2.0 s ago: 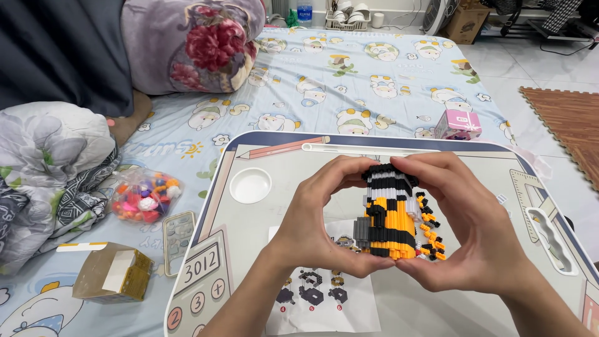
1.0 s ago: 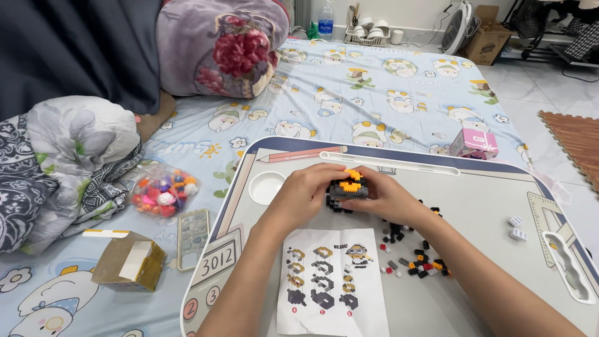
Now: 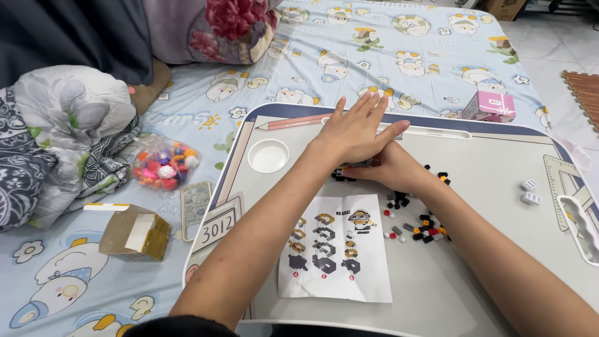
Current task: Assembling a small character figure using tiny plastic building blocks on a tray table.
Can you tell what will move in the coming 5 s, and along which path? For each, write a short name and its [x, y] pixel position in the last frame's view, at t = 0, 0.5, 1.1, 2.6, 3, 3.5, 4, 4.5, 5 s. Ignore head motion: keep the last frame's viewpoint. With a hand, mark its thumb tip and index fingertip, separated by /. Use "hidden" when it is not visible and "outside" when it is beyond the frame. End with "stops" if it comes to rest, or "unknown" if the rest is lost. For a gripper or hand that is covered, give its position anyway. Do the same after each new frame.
black, orange and gray block figure: [346, 169] [336, 163] stops
tiny orange brick: hidden hidden hidden [400, 183] [407, 181] [406, 181] [407, 192] [412, 190] [415, 187]
tiny orange brick: hidden hidden hidden [421, 195] [434, 181] [437, 179] [432, 177] [420, 182] [419, 185]
left hand: [408, 123]/[385, 102] [408, 131]/[389, 104] [408, 242]/[408, 228] [406, 191]/[400, 186] [406, 192]/[412, 191] [412, 194]/[410, 197] [410, 200]/[416, 188] [416, 197]/[408, 173] [419, 196]/[407, 172]
right hand: [344, 175]/[345, 142] [387, 168]/[392, 151] [468, 233]/[465, 227] [426, 197]/[415, 190] [440, 183]/[427, 172] [437, 184]/[432, 178] [428, 184]/[428, 175] [428, 182]/[417, 177] [424, 182]/[416, 176]

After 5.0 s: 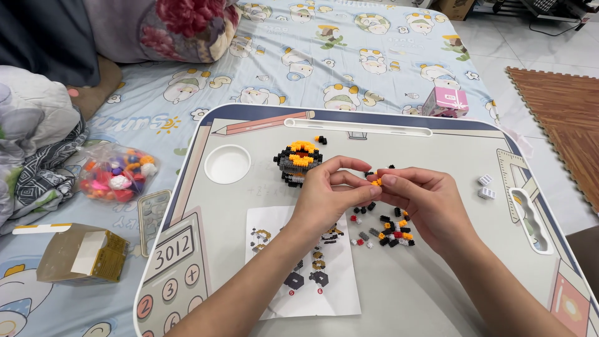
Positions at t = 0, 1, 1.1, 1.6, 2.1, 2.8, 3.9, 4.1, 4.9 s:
tiny orange brick: [375, 183] [376, 184] [377, 184] [369, 184] [369, 184] [363, 181] [370, 186] stops
tiny orange brick: [380, 181] [379, 182] [380, 182] [373, 181] [371, 182] [365, 180] [375, 191] stops
small orange block piece: hidden hidden hidden hidden hidden hidden [401, 194] [394, 190] [379, 185]
left hand: [379, 192]/[368, 169] [380, 195]/[370, 165] [381, 194]/[370, 163] [373, 190]/[368, 176] [370, 189]/[364, 177] [364, 188]/[371, 176] [378, 199]/[375, 184] [375, 194]/[374, 177] [374, 196]/[372, 180]
right hand: [384, 178]/[377, 172] [381, 177]/[377, 170] [383, 177]/[377, 169] [377, 183]/[366, 179] [377, 182]/[370, 175] [398, 203]/[388, 202] [408, 197]/[397, 186] [398, 181]/[392, 178] [386, 186]/[377, 177]

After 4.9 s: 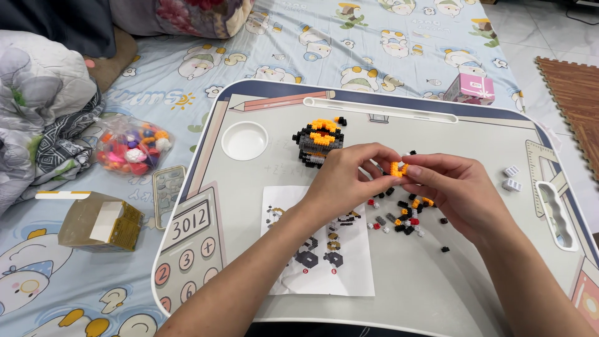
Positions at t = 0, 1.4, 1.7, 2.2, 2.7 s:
right hand: [411, 172]/[401, 161] [413, 176]/[408, 170] [414, 176]/[410, 170] [417, 169]/[411, 157] [405, 170]/[401, 166]

